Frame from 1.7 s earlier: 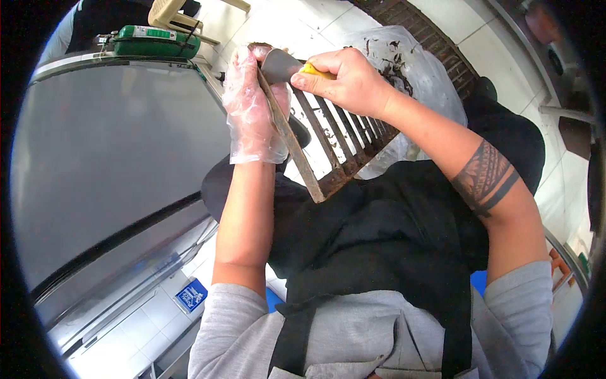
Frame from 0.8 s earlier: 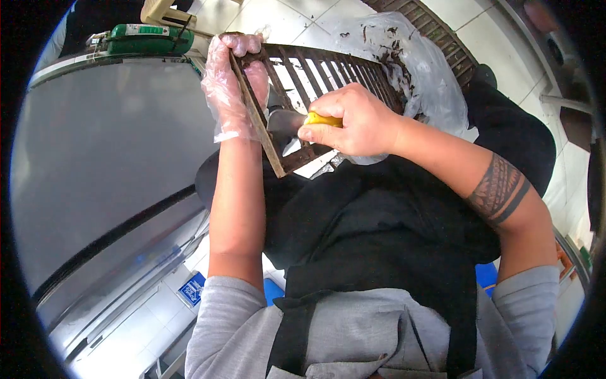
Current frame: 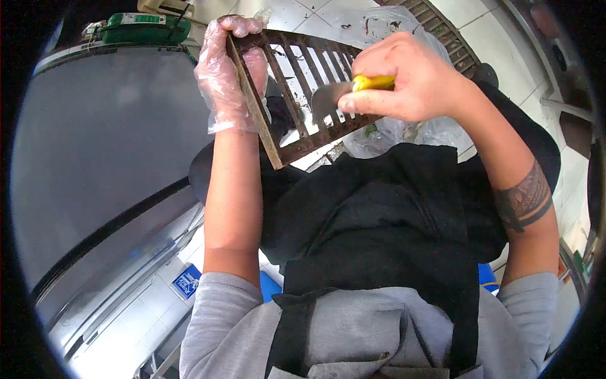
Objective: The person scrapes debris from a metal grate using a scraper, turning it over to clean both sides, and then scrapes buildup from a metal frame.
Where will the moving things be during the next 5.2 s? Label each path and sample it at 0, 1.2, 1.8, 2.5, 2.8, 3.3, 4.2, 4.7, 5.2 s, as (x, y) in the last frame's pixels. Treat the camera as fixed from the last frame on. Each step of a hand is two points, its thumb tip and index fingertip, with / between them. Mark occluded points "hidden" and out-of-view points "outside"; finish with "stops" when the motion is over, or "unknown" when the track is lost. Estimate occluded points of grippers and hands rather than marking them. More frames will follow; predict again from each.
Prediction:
rusty metal drain grate: (303, 93) (293, 94) (305, 88) (301, 87) (299, 88) (288, 91) (309, 83) (305, 90) (306, 91)
yellow-handled scraper: (352, 87) (276, 46) (300, 28) (285, 40) (281, 49) (275, 55) (307, 26) (299, 40) (297, 45)
left hand: (217, 21)/(227, 26) (200, 32)/(235, 18) (205, 33)/(240, 15) (205, 34)/(244, 16) (209, 31)/(247, 15) (224, 33)/(248, 20) (228, 41)/(247, 27) (236, 39)/(255, 25) (239, 36)/(257, 23)
right hand: (349, 110)/(378, 94) (289, 58)/(298, 61) (308, 34)/(314, 42) (306, 52)/(296, 40) (299, 66)/(291, 54) (294, 76)/(284, 58) (316, 30)/(313, 37) (305, 48)/(308, 64) (299, 55)/(304, 63)

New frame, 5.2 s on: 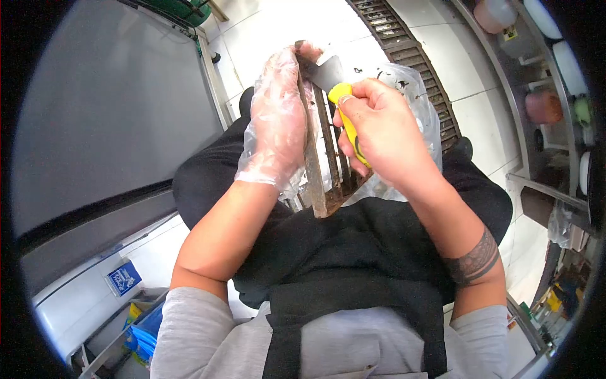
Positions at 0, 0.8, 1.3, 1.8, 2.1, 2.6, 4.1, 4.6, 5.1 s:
rusty metal drain grate: (331, 142) (331, 132) (329, 132) (328, 136) (328, 134) (339, 142) (323, 140) (315, 141) (331, 125)
yellow-handled scraper: (340, 93) (343, 90) (341, 91) (343, 97) (339, 90) (333, 76) (324, 90) (322, 129) (334, 176)
left hand: (287, 57)/(308, 51) (289, 55)/(308, 48) (286, 58)/(306, 49) (291, 56)/(311, 46) (290, 58)/(313, 51) (281, 53)/(302, 47) (272, 30)/(299, 44) (267, 29)/(278, 39) (257, 26)/(278, 37)
right hand: (340, 106)/(338, 113) (342, 100)/(343, 95) (346, 97)/(344, 100) (345, 103)/(345, 105) (340, 96)/(343, 100) (336, 79)/(336, 73) (324, 94)/(320, 87) (324, 133)/(324, 119) (338, 180)/(330, 167)

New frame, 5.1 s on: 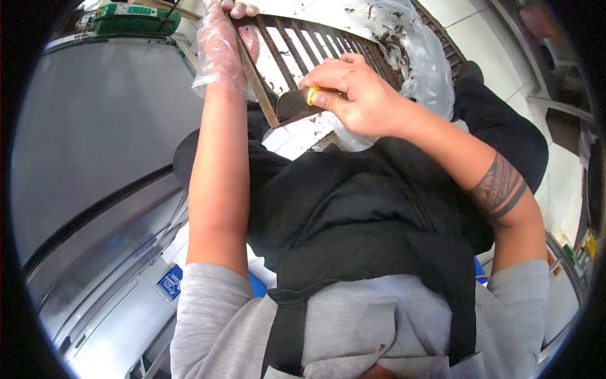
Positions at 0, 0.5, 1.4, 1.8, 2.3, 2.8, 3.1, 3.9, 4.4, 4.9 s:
rusty metal drain grate: (305, 59) (308, 76) (295, 34) (274, 31) (278, 33) (270, 34) (269, 34) (290, 47) (291, 46) (294, 41)
yellow-handled scraper: (311, 97) (351, 36) outside (326, 38) (302, 71) (291, 61) (286, 48) (283, 6) outside (337, 79)
left hand: (204, 2)/(225, 2) (231, 12)/(227, 12) outside outside outside outside outside outside outside outside
right hand: (315, 99)/(304, 89) (363, 48)/(357, 51) outside (346, 48)/(323, 27) (318, 86)/(304, 68) (311, 80)/(297, 58) (305, 68)/(298, 54) (290, 12)/(293, 12) (294, 4)/(292, 9) (366, 103)/(336, 69)

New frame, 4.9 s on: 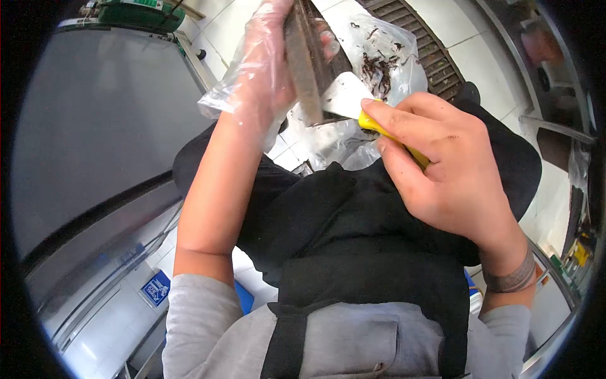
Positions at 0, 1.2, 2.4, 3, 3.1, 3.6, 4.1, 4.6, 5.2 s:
rusty metal drain grate: (317, 62) (354, 45) (366, 30) (364, 38) (343, 41) (345, 38) (335, 46) (327, 47) (323, 43)
yellow-handled scraper: (369, 116) (403, 82) (412, 29) (413, 18) (398, 14) (377, 27) (385, 24) (384, 34) (371, 45)
left hand: outside outside outside/(379, 15) outside outside outside outside outside outside
right hand: (395, 143)/(370, 106) (409, 138)/(402, 102) (418, 74)/(418, 53) (436, 34)/(420, 8) (421, 29)/(404, 7) (401, 46)/(385, 10) (400, 44)/(390, 14) (419, 56)/(398, 23) (395, 53)/(388, 31)

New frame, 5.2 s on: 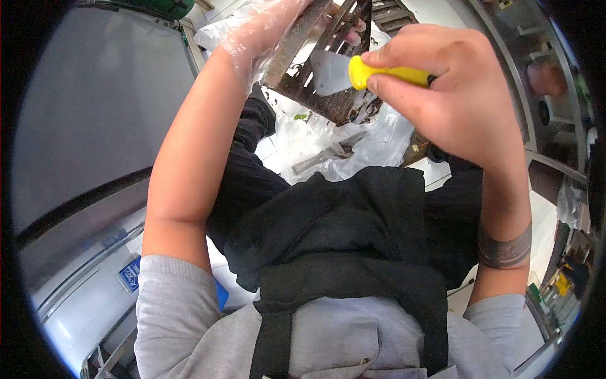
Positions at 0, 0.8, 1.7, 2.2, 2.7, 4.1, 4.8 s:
rusty metal drain grate: (314, 62) (317, 54) (306, 52) (328, 67) (343, 71) (328, 77) (338, 68)
yellow-handled scraper: (360, 72) (335, 92) (311, 96) (367, 23) (384, 42) (378, 138) (368, 112)
right hand: (384, 83)/(380, 58) (354, 113)/(357, 92) (323, 111)/(324, 94) (386, 35)/(381, 4) (403, 65)/(397, 45) (390, 177)/(389, 137) (385, 149)/(382, 110)

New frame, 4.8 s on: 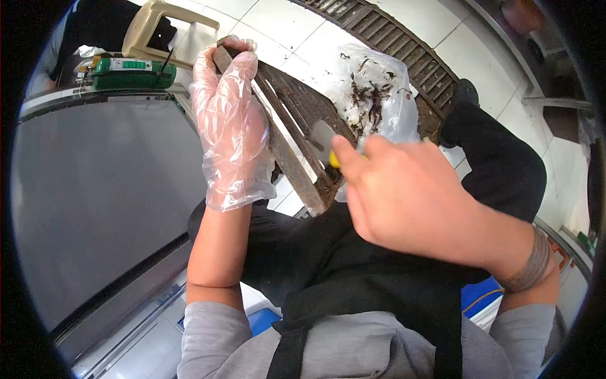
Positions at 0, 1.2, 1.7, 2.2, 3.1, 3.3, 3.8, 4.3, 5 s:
rusty metal drain grate: (289, 128) (287, 115) (300, 128) (298, 130) (290, 137) (292, 138) (295, 142) (290, 145) (288, 147)
yellow-handled scraper: (333, 155) (304, 105) (290, 73) (294, 90) (291, 82) (293, 83) (290, 84) (298, 82) (287, 88)
left hand: (245, 53)/(245, 44) (253, 52)/(250, 36) (267, 46)/(262, 31) (259, 53)/(259, 37) (242, 59)/(240, 42) (239, 63)/(238, 45) (239, 66)/(238, 48) (233, 72)/(232, 54) (224, 81)/(225, 58)
right hand: (358, 186)/(348, 146) (336, 148)/(328, 113) (319, 119)/(321, 99) (314, 107)/(310, 93) (314, 100)/(314, 87) (316, 102)/(315, 88) (311, 108)/(306, 82) (313, 94)/(310, 91) (295, 98)/(289, 86)

